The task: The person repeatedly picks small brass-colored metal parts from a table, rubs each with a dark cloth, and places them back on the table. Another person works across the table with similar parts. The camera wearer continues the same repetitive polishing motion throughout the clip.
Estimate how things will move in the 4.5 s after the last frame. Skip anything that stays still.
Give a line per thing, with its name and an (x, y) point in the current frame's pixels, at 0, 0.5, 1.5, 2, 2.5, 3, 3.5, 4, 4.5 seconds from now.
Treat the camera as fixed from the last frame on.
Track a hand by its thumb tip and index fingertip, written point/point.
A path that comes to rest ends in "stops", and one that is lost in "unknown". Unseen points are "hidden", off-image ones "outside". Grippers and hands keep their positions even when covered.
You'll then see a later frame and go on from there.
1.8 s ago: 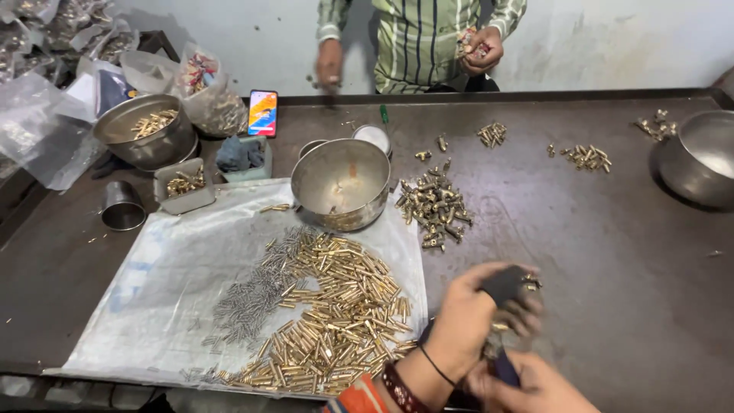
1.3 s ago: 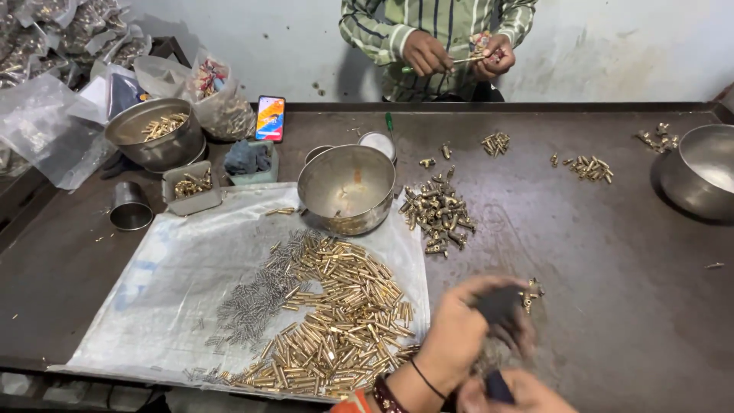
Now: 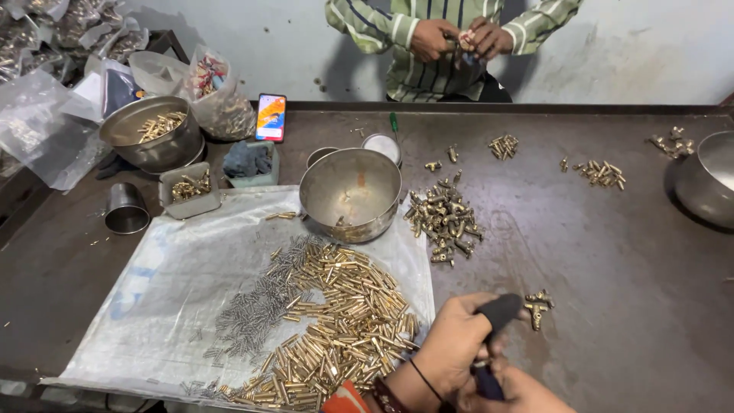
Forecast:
hooked tool wrapped in dark blue cloth: (487, 382) (482, 379) (483, 379) (514, 376) (535, 408) (544, 412) (563, 412) (582, 412) outside
brass T-shaped fitting: (483, 353) (481, 352) (487, 348) (495, 332) (497, 335) (422, 331) (472, 350) stops
left hand: (498, 308)/(514, 310) (490, 311)/(503, 308) (495, 303)/(499, 301) (513, 343)/(517, 318) (500, 343)/(523, 322) (411, 311)/(416, 305) (460, 341)/(463, 325) (464, 348)/(469, 332) (454, 355)/(464, 333)
right hand: (470, 401)/(473, 401) (467, 396)/(477, 393) (475, 396)/(483, 392) (499, 379)/(512, 359) outside outside outside/(532, 380) outside/(550, 398) outside/(541, 412)

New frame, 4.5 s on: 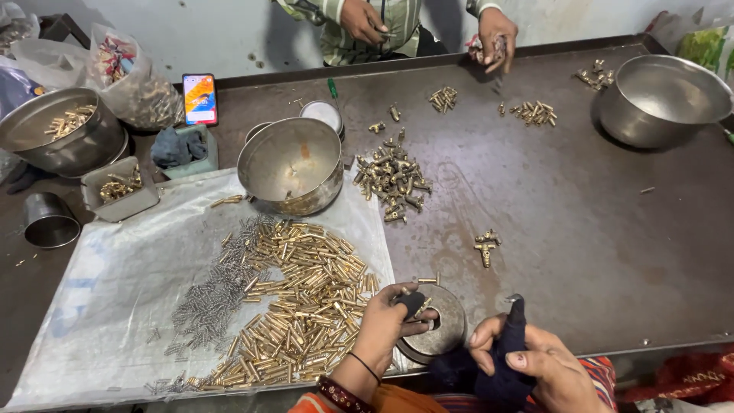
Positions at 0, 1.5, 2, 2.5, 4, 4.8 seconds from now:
hooked tool wrapped in dark blue cloth: (512, 341) (577, 351) (558, 342) (500, 320) (475, 362) (450, 346)
brass T-shaped fitting: (487, 237) (488, 237) (483, 231) (449, 274) (455, 322) (434, 319)
left hand: (406, 309)/(415, 287) (477, 241)/(477, 229) (482, 239)/(481, 232) (442, 272)/(449, 265) (499, 268)/(523, 299) (454, 269)/(464, 264)
right hand: (515, 361)/(478, 344) (548, 351)/(553, 342) (535, 349)/(538, 337) (486, 337)/(480, 320) (440, 342)/(453, 336) (434, 362)/(440, 356)

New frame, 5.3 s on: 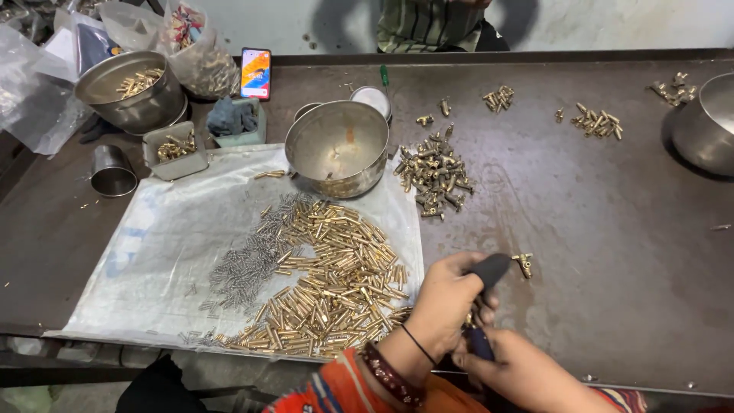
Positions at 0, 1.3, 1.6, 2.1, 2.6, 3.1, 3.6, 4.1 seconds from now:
hooked tool wrapped in dark blue cloth: (479, 344) hidden (490, 364) (491, 368) (487, 380) (490, 320) (498, 353) (488, 348)
brass T-shaped fitting: (474, 312) (478, 301) (475, 325) (470, 329) (465, 349) (464, 286) (414, 281) (436, 287)
left hand: (490, 266)/(498, 262) (488, 265)/(503, 260) (498, 271)/(526, 290) (494, 272)/(518, 291) (496, 295)/(519, 303) (470, 301)/(475, 289) (398, 268)/(416, 252) (421, 273)/(440, 273)

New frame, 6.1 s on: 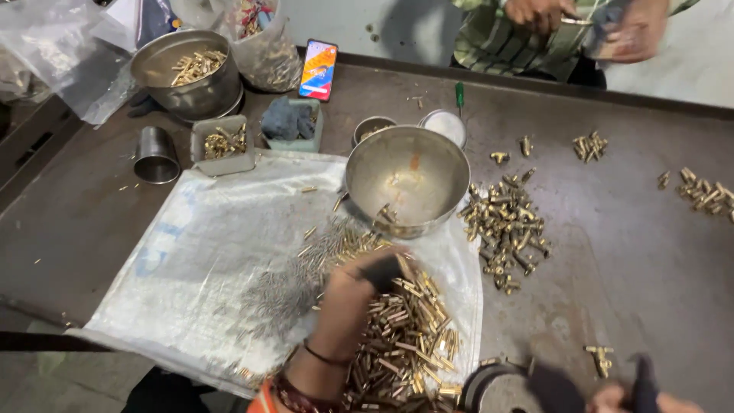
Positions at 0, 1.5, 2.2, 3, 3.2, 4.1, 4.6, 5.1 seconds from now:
hooked tool wrapped in dark blue cloth: hidden (594, 396) (582, 389) (627, 307) (664, 353) outside (622, 361) outside
brass T-shaped fitting: (600, 358) (600, 358) (600, 358) (600, 358) (600, 358) (600, 358) (600, 349) (545, 399)
small brass tube: (405, 267) (524, 378) (538, 391) (587, 164) hidden hidden hidden hidden
left hand: (380, 276)/(401, 248) (490, 399)/(517, 371) (520, 386)/(529, 353) (480, 358)/(500, 343) (491, 358)/(507, 351) (523, 409)/(534, 409) (484, 406)/(492, 404) outside/(543, 402)

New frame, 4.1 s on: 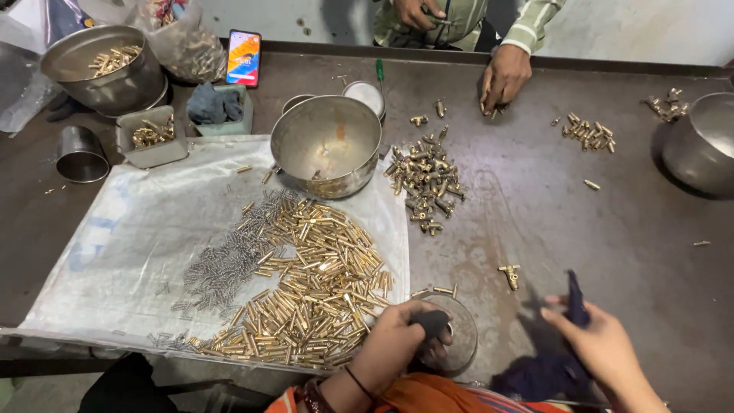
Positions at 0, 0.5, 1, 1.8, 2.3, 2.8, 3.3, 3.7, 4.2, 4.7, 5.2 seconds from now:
hooked tool wrapped in dark blue cloth: (576, 317) (534, 288) (497, 327) (517, 358) (499, 370) (482, 357) (453, 406) (468, 361) (466, 355) (463, 354) (458, 357)
brass T-shaped fitting: (510, 275) (516, 281) (459, 317) (450, 309) (435, 347) (431, 351) (449, 375) (458, 352) (468, 342) (464, 358) (460, 346)
left hand: (436, 322)/(447, 321) (408, 329)/(416, 327) (442, 345)/(459, 320) (435, 323)/(444, 305) (431, 352)/(441, 328) (445, 355)/(453, 335) (485, 307)/(498, 352) (480, 292)/(488, 282) (475, 296)/(484, 284) (463, 314)/(480, 286) (472, 290)/(482, 283)
right hand: (548, 319)/(553, 309) (519, 290)/(532, 280) (471, 334)/(471, 323) (495, 365)/(492, 353) (471, 384)/(475, 363) (472, 369)/(480, 350) (415, 401)/(406, 375) (456, 372)/(465, 360) (457, 370)/(465, 348) (458, 368)/(461, 340) (449, 376)/(455, 370)

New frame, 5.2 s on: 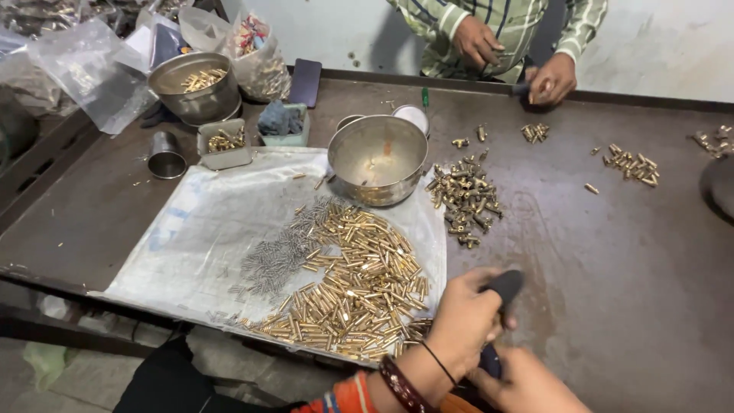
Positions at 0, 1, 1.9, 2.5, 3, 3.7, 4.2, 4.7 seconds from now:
hooked tool wrapped in dark blue cloth: (490, 361) (489, 349) (495, 348) (502, 356) (503, 355) (542, 347) (546, 332) (545, 332)
brass T-shaped fitting: (495, 327) (496, 314) (502, 317) (502, 325) (506, 321) (500, 276) (467, 275) (474, 279)
left hand: (507, 284)/(517, 280) (506, 274)/(523, 267) (511, 277)/(522, 269) (526, 279)/(541, 285) (513, 286)/(526, 274) (494, 263)/(504, 247) (457, 257)/(472, 253) (463, 262)/(476, 262)
right hand: (480, 378)/(486, 374) (475, 365)/(478, 370) (485, 355)/(497, 358) (480, 373)/(484, 383) (482, 369)/(488, 368) (509, 355)/(501, 358) (527, 344)/(515, 349) (525, 345)/(513, 350)

